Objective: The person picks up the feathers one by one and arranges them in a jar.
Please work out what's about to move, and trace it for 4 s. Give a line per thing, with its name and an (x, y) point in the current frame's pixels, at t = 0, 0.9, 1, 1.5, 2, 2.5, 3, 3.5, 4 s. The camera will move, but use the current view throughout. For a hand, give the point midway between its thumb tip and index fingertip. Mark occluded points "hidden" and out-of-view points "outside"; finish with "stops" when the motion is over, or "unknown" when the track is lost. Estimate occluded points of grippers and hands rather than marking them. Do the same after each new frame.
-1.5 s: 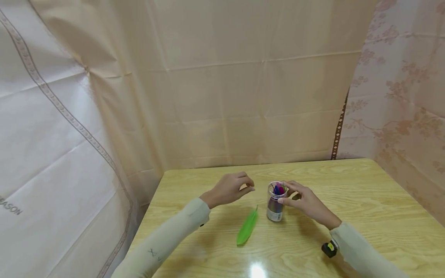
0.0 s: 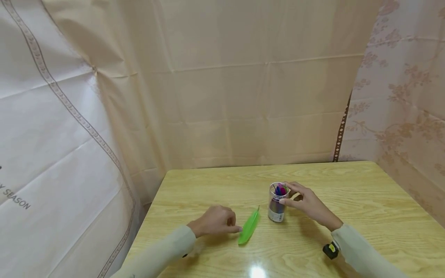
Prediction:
green feather: (249, 227) (252, 225) (252, 225) (253, 221) (245, 215) (240, 207) (236, 198) (239, 186) (240, 179)
left hand: (237, 229) (242, 238) (243, 237) (242, 231) (233, 213) (229, 202) (225, 191) (225, 182) (224, 174)

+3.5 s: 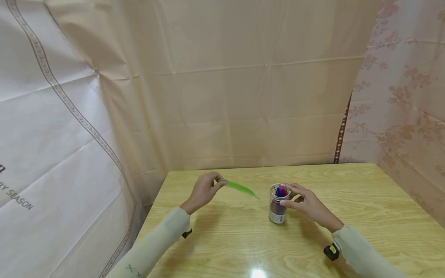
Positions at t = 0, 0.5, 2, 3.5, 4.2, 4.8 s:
green feather: (240, 188) (241, 180) (253, 175) (277, 194) (278, 203) (278, 202)
left hand: (226, 183) (225, 175) (238, 170) (272, 184) stops

